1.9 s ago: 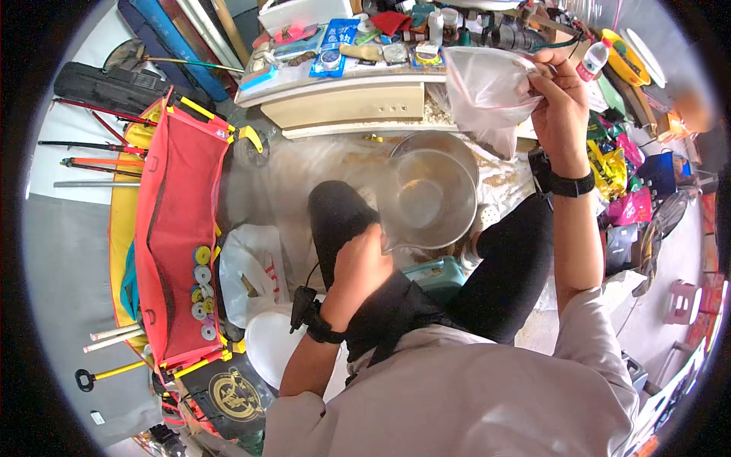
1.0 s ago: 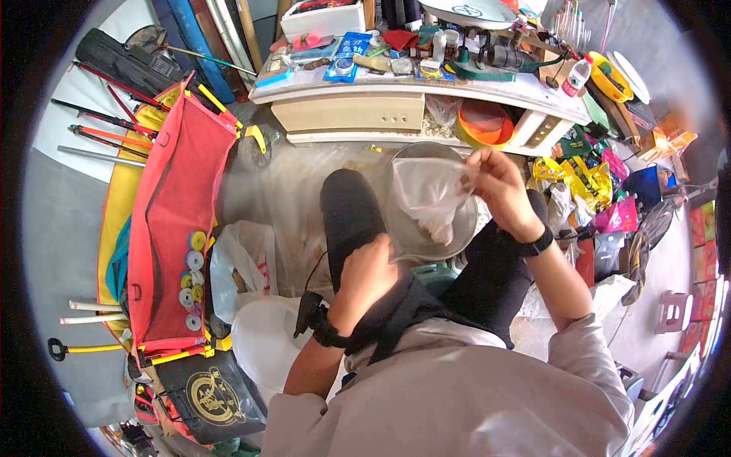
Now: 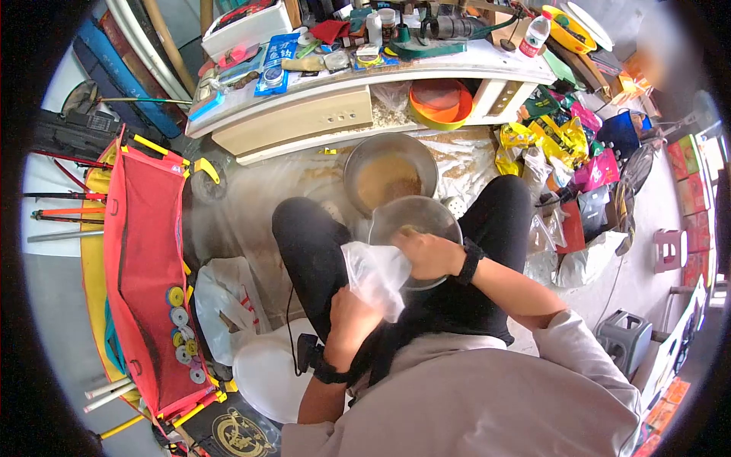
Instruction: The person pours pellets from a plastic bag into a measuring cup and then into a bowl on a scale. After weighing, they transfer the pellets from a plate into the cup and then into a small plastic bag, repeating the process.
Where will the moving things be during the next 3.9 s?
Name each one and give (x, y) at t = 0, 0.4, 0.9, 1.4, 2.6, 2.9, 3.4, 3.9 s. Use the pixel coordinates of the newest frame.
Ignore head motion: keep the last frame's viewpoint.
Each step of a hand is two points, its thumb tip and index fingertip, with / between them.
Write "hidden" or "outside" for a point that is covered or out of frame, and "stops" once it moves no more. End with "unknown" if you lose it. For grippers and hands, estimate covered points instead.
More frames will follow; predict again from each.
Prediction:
clear plastic measuring cup: (416, 228) (424, 262) (414, 239) (410, 223) (413, 231) stops
translucent plastic zip bag: (377, 274) (378, 233) (464, 159) (456, 205) (433, 209) (422, 210) (418, 213) (411, 215)
left hand: (385, 291)/(378, 281) (377, 295)/(376, 277) (374, 291)/(369, 282) (377, 272)/(371, 263) stops
right hand: (411, 264)/(397, 244) (412, 263)/(398, 236) (446, 224)/(444, 175) (484, 241)/(478, 195) (462, 208)/(465, 191) (453, 212)/(453, 190) (461, 210)/(442, 186) (437, 209)/(425, 188)

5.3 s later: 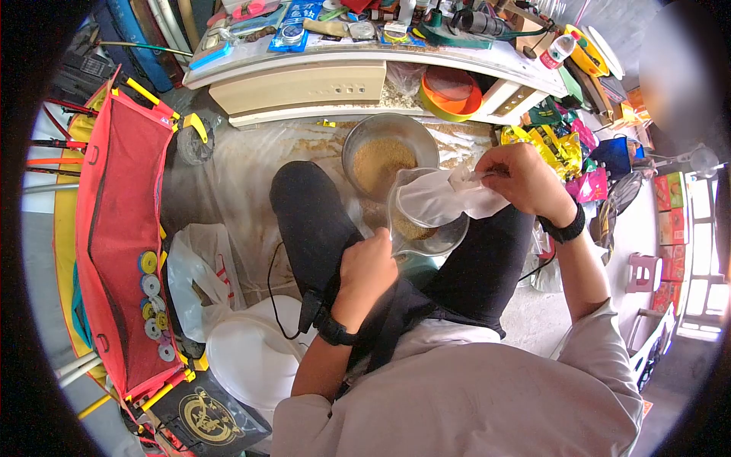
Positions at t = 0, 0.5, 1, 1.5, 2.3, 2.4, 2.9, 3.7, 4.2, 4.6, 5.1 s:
clear plastic measuring cup: (427, 222) (425, 226) (426, 224) (424, 226) (423, 224) (423, 224) (421, 219) (432, 214) (427, 192) (435, 200) (428, 197)
translucent plastic zip bag: (448, 197) (449, 204) (447, 202) (448, 208) (454, 199) (460, 199) (469, 191) (489, 131) (420, 121) (409, 123) (394, 127)
left hand: (385, 255)/(382, 246) (385, 255)/(382, 246) (385, 256)/(381, 247) (385, 256)/(380, 247) (385, 256)/(380, 247) (385, 257)/(380, 247) (385, 256)/(382, 247) (384, 258)/(380, 248) (373, 238)/(368, 226) (376, 224)/(375, 212) (367, 218)/(367, 207)
right hand: (485, 179)/(485, 174) (480, 181)/(483, 174) (480, 185)/(472, 172) (480, 201)/(481, 187) (504, 185)/(484, 166) (510, 180)/(497, 159) (455, 237)/(466, 204) (517, 131)/(517, 131) (447, 128)/(430, 115) (436, 136)/(418, 119) (432, 146)/(410, 130)

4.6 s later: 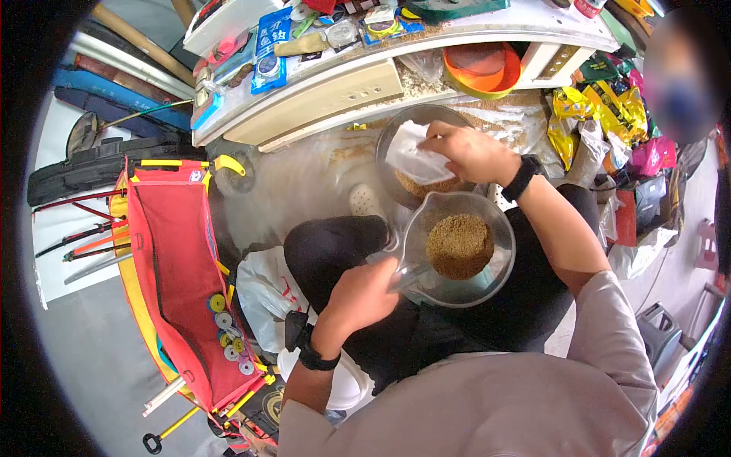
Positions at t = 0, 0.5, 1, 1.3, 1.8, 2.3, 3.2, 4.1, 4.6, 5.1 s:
clear plastic measuring cup: (457, 249) (450, 244) (448, 251) (447, 256) (450, 270) (449, 276) (451, 283) stops
translucent plastic zip bag: (416, 154) (395, 170) (402, 191) (412, 206) (417, 228) (420, 235) (422, 246) stops
left hand: (389, 288)/(388, 276) (382, 279)/(382, 267) (377, 285)/(379, 273) (377, 293)/(379, 284) (377, 304)/(391, 292) (378, 304)/(391, 294) (380, 305)/(383, 297) stops
right hand: (453, 162)/(426, 147) (448, 181)/(414, 172) (450, 198)/(423, 201) (457, 209)/(428, 210) (456, 225)/(431, 229) (457, 232)/(432, 235) (464, 240)/(436, 245) (459, 242)/(435, 246) (454, 255)/(438, 250) (454, 256)/(436, 250)

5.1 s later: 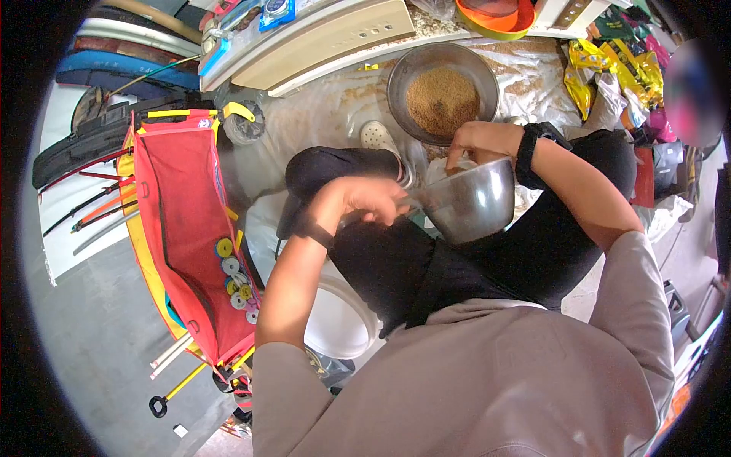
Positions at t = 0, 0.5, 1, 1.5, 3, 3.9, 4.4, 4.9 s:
clear plastic measuring cup: (467, 201) (465, 198) (467, 195) (467, 198) (432, 157) (436, 189) (473, 210) (454, 187)
translucent plastic zip bag: (439, 170) (441, 168) (445, 167) (453, 165) (407, 135) (372, 118) (615, 65) (566, 123)
left hand: (389, 225)/(390, 215) (390, 224)/(386, 214) (389, 223)/(385, 212) (389, 228)/(395, 221) (378, 211)/(373, 201) (382, 239)/(375, 227) (415, 270)/(409, 260) (402, 247)/(395, 239)
right hand: (470, 178)/(450, 170) (466, 169)/(468, 173) (470, 174)/(474, 170) (478, 148)/(450, 152) (465, 141)/(434, 106) (424, 180)/(382, 140) (573, 198)/(542, 116) (586, 117)/(572, 38)

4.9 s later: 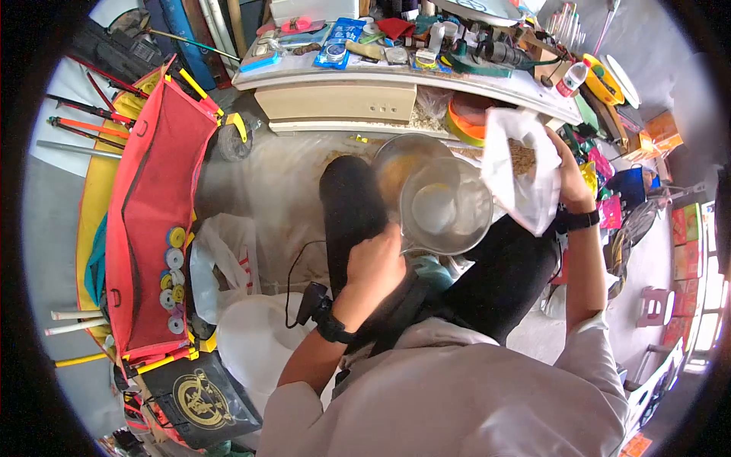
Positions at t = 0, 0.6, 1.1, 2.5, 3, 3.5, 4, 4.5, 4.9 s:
clear plastic measuring cup: (445, 206) (414, 187) (423, 192) (424, 196) stops
translucent plastic zip bag: (521, 169) (438, 148) (438, 158) (437, 167) (431, 164) stops
left hand: (394, 249)/(391, 241) (368, 233)/(366, 220) (379, 229)/(376, 219) stops
right hand: (532, 162)/(530, 127) (474, 136)/(469, 105) (471, 149)/(469, 125) (473, 163)/(465, 148) (475, 157)/(462, 153) (475, 157)/(463, 145) (471, 150)/(463, 133) (470, 142)/(468, 137) (470, 162)/(457, 134)

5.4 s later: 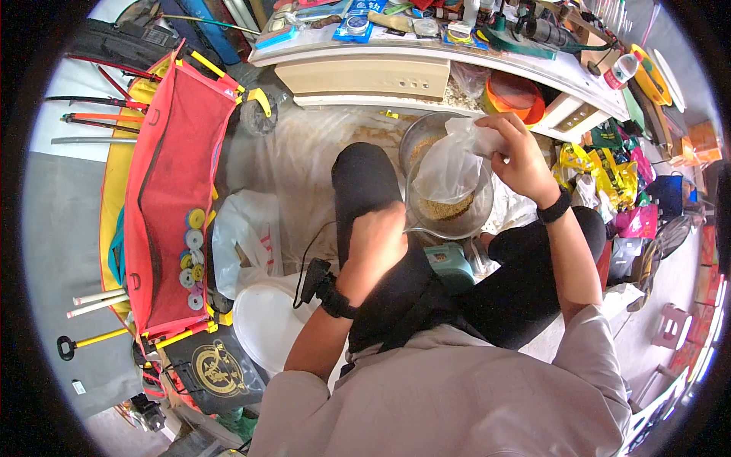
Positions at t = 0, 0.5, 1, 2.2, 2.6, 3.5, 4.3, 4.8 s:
translucent plastic zip bag: (453, 161) (464, 186) (460, 173) (458, 167) (465, 157) (460, 133) (457, 130) (452, 140)
right hand: (503, 155)/(482, 123) (508, 170)/(482, 149) (489, 162)/(488, 117) (495, 150)/(503, 145) (509, 128)/(514, 123) (453, 202)/(445, 166) (460, 198)/(460, 192) (463, 212)/(465, 210)

